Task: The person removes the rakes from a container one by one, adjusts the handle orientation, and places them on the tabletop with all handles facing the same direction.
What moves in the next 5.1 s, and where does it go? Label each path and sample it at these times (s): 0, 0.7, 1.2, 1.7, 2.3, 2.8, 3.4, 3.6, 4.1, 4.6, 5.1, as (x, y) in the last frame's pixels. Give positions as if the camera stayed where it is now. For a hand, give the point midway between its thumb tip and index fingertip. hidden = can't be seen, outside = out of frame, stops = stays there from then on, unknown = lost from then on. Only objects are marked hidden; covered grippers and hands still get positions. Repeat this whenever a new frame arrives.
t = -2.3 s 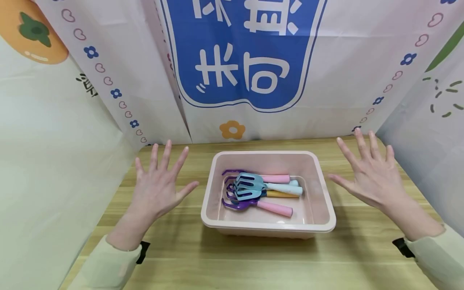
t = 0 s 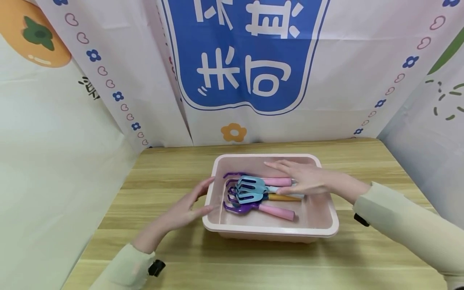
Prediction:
light blue hand rake: (270, 190) (270, 190) (270, 193) (267, 197) (265, 203) (265, 204) (266, 197) (267, 193) (268, 173) (277, 161) (288, 157)
right hand: (264, 177) (267, 189) (271, 199) (268, 204) (264, 206) (266, 207) (267, 200) (266, 195) (271, 177) (281, 164) (290, 161)

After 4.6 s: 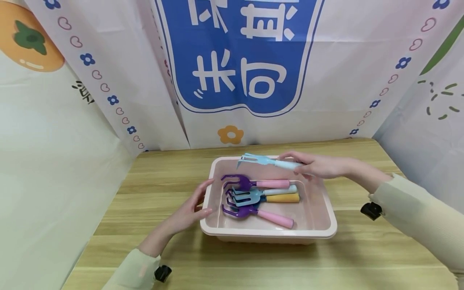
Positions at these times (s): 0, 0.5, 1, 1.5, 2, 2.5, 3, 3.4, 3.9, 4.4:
light blue hand rake: (274, 163) (285, 158) (312, 141) (330, 144) (332, 151) (333, 158) (333, 162) (331, 164) stops
right hand: (279, 166) (287, 162) (315, 148) (330, 149) (330, 155) (329, 159) (327, 163) (324, 163) stops

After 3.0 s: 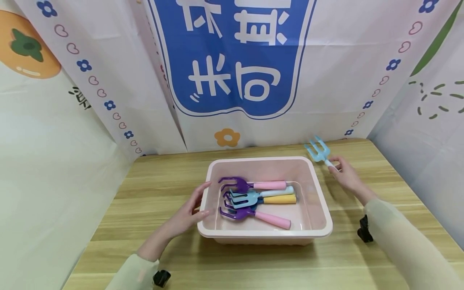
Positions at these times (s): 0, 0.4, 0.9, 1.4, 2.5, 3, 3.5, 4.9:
right hand: (322, 163) (320, 164) (319, 164) (319, 165) (317, 164) (314, 152) (295, 142) (255, 185)

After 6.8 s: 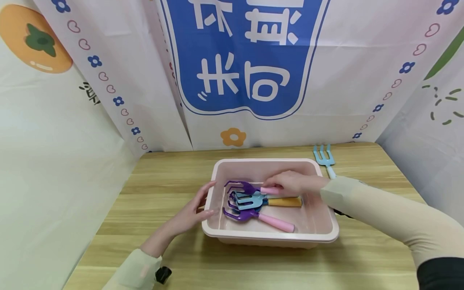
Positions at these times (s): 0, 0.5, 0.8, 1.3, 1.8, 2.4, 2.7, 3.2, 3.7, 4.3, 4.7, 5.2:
purple rake with pink handle: (260, 190) (261, 183) (265, 178) (276, 164) (303, 151) (341, 150) (350, 156) (355, 163) (358, 166) (355, 167) stops
right hand: (260, 190) (263, 184) (269, 178) (281, 168) (306, 159) (341, 156) (347, 162) (353, 169) (355, 171) (353, 172) (350, 171) (347, 170)

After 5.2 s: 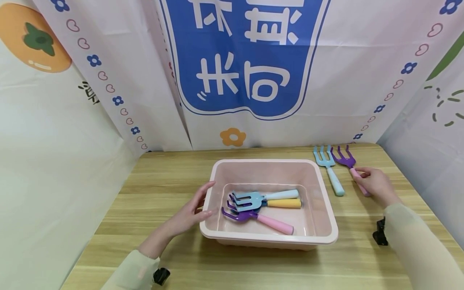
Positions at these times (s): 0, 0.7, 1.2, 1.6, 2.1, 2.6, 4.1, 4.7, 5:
right hand: (347, 171) (348, 170) (348, 163) (336, 159) (320, 158) (291, 168) (266, 199) (269, 201) (271, 200)

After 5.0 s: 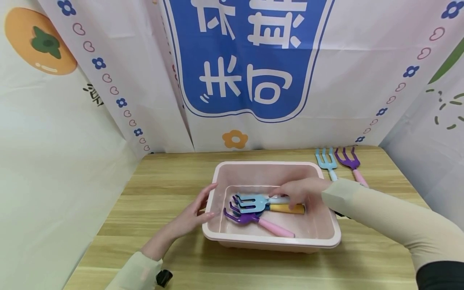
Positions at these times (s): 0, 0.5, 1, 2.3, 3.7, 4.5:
light blue hand rake: (269, 201) (268, 202) (270, 201) (283, 179) (352, 166) (373, 171)
right hand: (273, 202) (273, 201) (271, 203) (286, 184) (353, 175) (370, 178)

